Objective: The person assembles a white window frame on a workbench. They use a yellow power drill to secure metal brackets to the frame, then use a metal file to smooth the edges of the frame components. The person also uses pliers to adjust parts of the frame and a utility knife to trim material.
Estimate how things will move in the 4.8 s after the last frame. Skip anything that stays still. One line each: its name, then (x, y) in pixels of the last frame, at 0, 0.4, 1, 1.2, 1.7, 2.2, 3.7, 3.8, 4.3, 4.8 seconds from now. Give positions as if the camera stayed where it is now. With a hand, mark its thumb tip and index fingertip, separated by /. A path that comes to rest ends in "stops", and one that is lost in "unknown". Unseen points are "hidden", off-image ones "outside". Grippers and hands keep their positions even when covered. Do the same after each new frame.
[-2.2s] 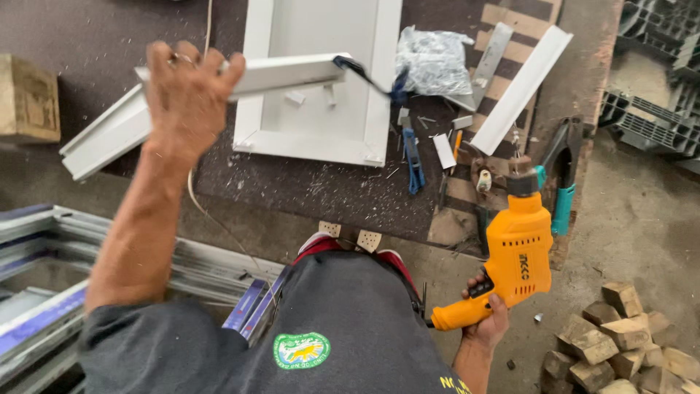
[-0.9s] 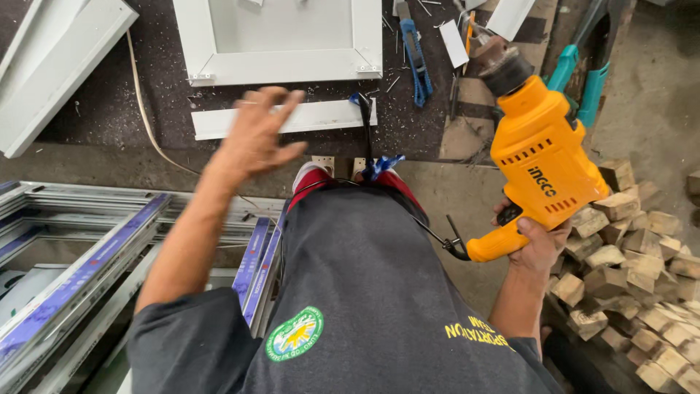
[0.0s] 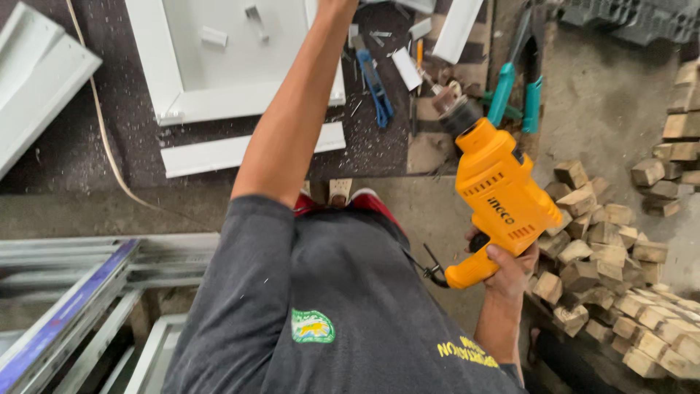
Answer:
yellow power drill: (501, 197) (495, 213) (462, 159) (454, 153) (437, 144) (438, 142) (419, 107) (414, 110) (428, 128) (432, 130)
white aluminium profile: (247, 151) (247, 151) (263, 162) stops
right hand: (489, 249)/(503, 214) (494, 263)/(517, 227) (515, 207)/(508, 141) (509, 198)/(497, 127) (508, 193)/(484, 117) (506, 186)/(482, 109) (481, 132)/(448, 69) (483, 133)/(448, 71) (499, 163)/(463, 96) (496, 161)/(460, 102)

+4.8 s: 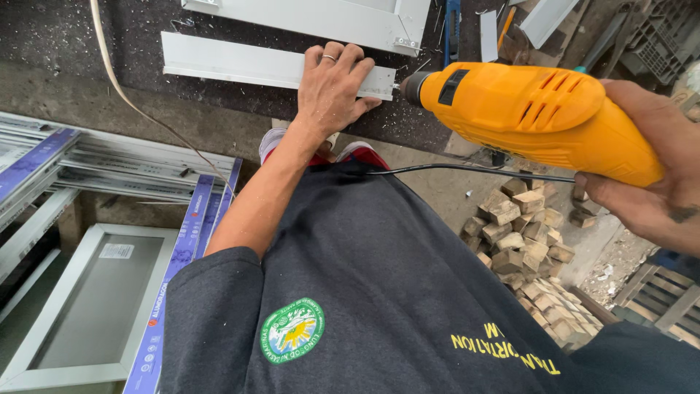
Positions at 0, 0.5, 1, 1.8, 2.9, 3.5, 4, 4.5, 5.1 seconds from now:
yellow power drill: (525, 109) (515, 117) (503, 146) (497, 138) (488, 210) (494, 197) (488, 198) (491, 201) (479, 184)
white aluminium profile: (278, 68) (275, 67) (272, 67) (273, 59) outside outside outside outside outside
white aluminium profile: (549, 19) (549, 19) (549, 19) (549, 19) (549, 19) (549, 19) (549, 19) outside outside
left hand: (378, 103)/(369, 63) (376, 103)/(368, 63) (372, 103)/(368, 60) (367, 96)/(369, 51) outside outside outside outside outside
right hand: (581, 170)/(586, 90) (578, 181)/(579, 93) (566, 201)/(564, 130) (566, 205)/(576, 124) (460, 243)/(490, 222) (465, 236)/(495, 216) (460, 233)/(490, 221) (467, 234)/(488, 226) (459, 222)/(484, 206)

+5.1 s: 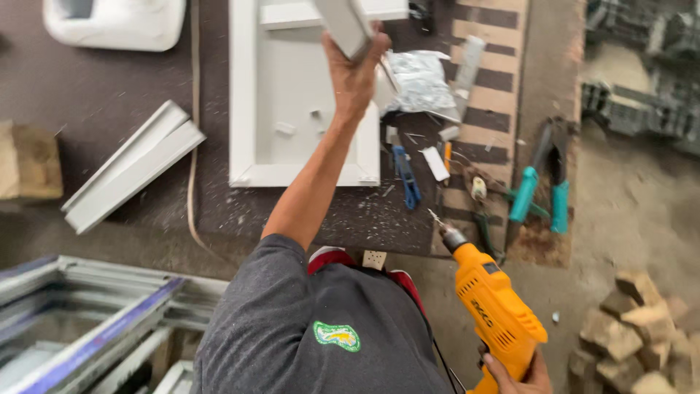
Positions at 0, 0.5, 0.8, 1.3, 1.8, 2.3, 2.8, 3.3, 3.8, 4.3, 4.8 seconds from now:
yellow power drill: (495, 306) (500, 295) (507, 287) (502, 291) (464, 275) (441, 259) (444, 254) (443, 252) (439, 248) (432, 249) (446, 250)
white aluminium profile: (345, 24) (51, 99) (96, 166) (289, 245) (292, 241) (307, 240) (305, 242) (308, 241) (310, 236) stops
left hand: (381, 42)/(352, 24) (148, 87)/(100, 76) (165, 112)/(91, 109) (320, 251)/(306, 239) (332, 257)/(325, 234) (341, 254)/(335, 230) stops
right hand: (491, 354)/(513, 330) (513, 339)/(526, 297) (523, 329)/(538, 294) (516, 342)/(531, 307) (474, 323)/(474, 268) (440, 301)/(429, 240) (446, 297)/(430, 236) (451, 291)/(434, 235) (453, 287)/(426, 228) (440, 292)/(415, 232) (459, 296)/(434, 229)

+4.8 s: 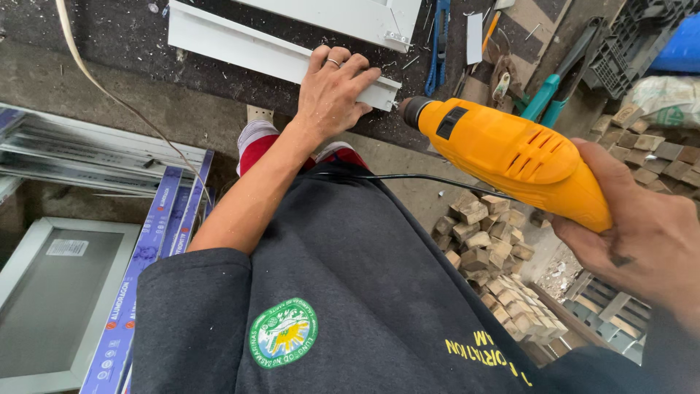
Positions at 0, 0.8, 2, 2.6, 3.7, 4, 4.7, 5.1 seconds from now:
yellow power drill: (509, 155) (531, 120) (686, 215) (625, 8) outside stops
white aluminium profile: (281, 57) (281, 54) (350, 90) (507, 209) outside hidden hidden hidden
metal file: hidden hidden hidden hidden (362, 147) (250, 150) (211, 125) (193, 64)
left hand: (367, 108)/(378, 72) (365, 108)/(376, 72) (349, 107)/(368, 68) (296, 113)/(298, 100) outside outside outside outside
right hand: (560, 222)/(580, 140) (574, 180)/(592, 99) (599, 231)/(661, 187) outside (385, 186)/(384, 153) (297, 185)/(272, 165) (254, 142)/(208, 105) (247, 134)/(208, 91)

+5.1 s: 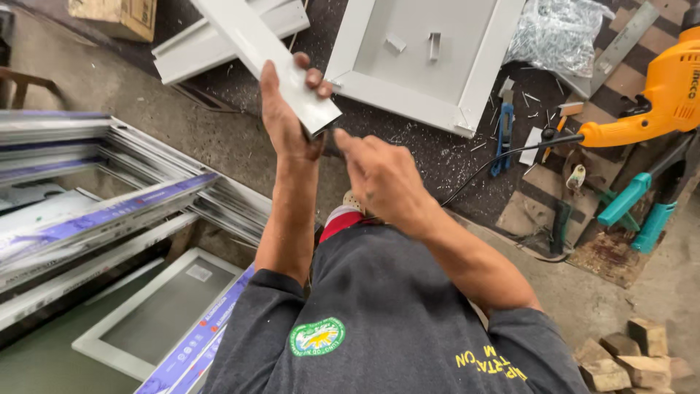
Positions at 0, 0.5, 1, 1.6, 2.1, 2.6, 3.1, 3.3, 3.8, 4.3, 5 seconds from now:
white aluminium profile: hidden hidden hidden hidden outside outside (572, 100) (581, 121) (511, 53) (500, 49) (491, 33)
white aluminium profile: (266, 55) (322, 34) outside outside outside stops
metal file: (335, 131) (356, 126) (391, 190) (478, 206) (489, 244) (490, 252) (506, 227) (514, 215) (539, 178) (491, 166) (516, 120)
left hand: (261, 68)/(276, 50) (273, 62)/(301, 48) (288, 34)/(321, 21) outside outside outside (565, 115)/(602, 125) (569, 122)/(602, 127) (517, 18)/(537, 46) (494, 3)/(523, 23) outside/(509, 6)
right hand: (350, 169)/(337, 143) (367, 157)/(358, 130) (424, 206)/(412, 184) (478, 235)/(484, 218) (481, 270)/(492, 258) (481, 262)/(499, 253) (582, 216)/(534, 177) (529, 204)/(524, 172) (515, 208)/(534, 196) (487, 198)/(500, 174) (493, 153)/(500, 128)

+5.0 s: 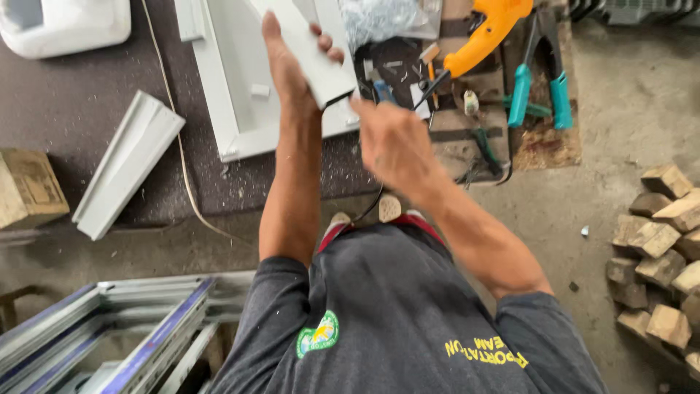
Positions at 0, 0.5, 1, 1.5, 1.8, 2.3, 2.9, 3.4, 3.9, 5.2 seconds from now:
white aluminium profile: (304, 44) (299, 35) (284, 11) outside outside outside outside hidden hidden hidden
white aluminium profile: (133, 172) (133, 172) (133, 172) (133, 172) (133, 172) (133, 172) (149, 190) (243, 204) (246, 200) (188, 223)
metal file: (355, 101) (351, 91) (356, 105) (444, 147) (446, 172) (444, 161) (383, 145) (344, 146) (361, 165) (298, 254)
left hand: (257, 16)/(297, 17) (257, 16)/(298, 15) (255, 2)/(299, 7) outside outside outside (162, 199)/(143, 174) (246, 218)/(267, 183) (312, 200)/(306, 178) (164, 236)/(187, 204)
right hand: (361, 136)/(349, 116) (362, 122)/(349, 101) (371, 131)/(360, 105) (458, 178)/(453, 158) (460, 195)/(458, 178) (462, 187)/(460, 170) (402, 168)/(396, 147) (356, 186)/(358, 180) (366, 203)/(363, 197) (334, 264)/(315, 255)

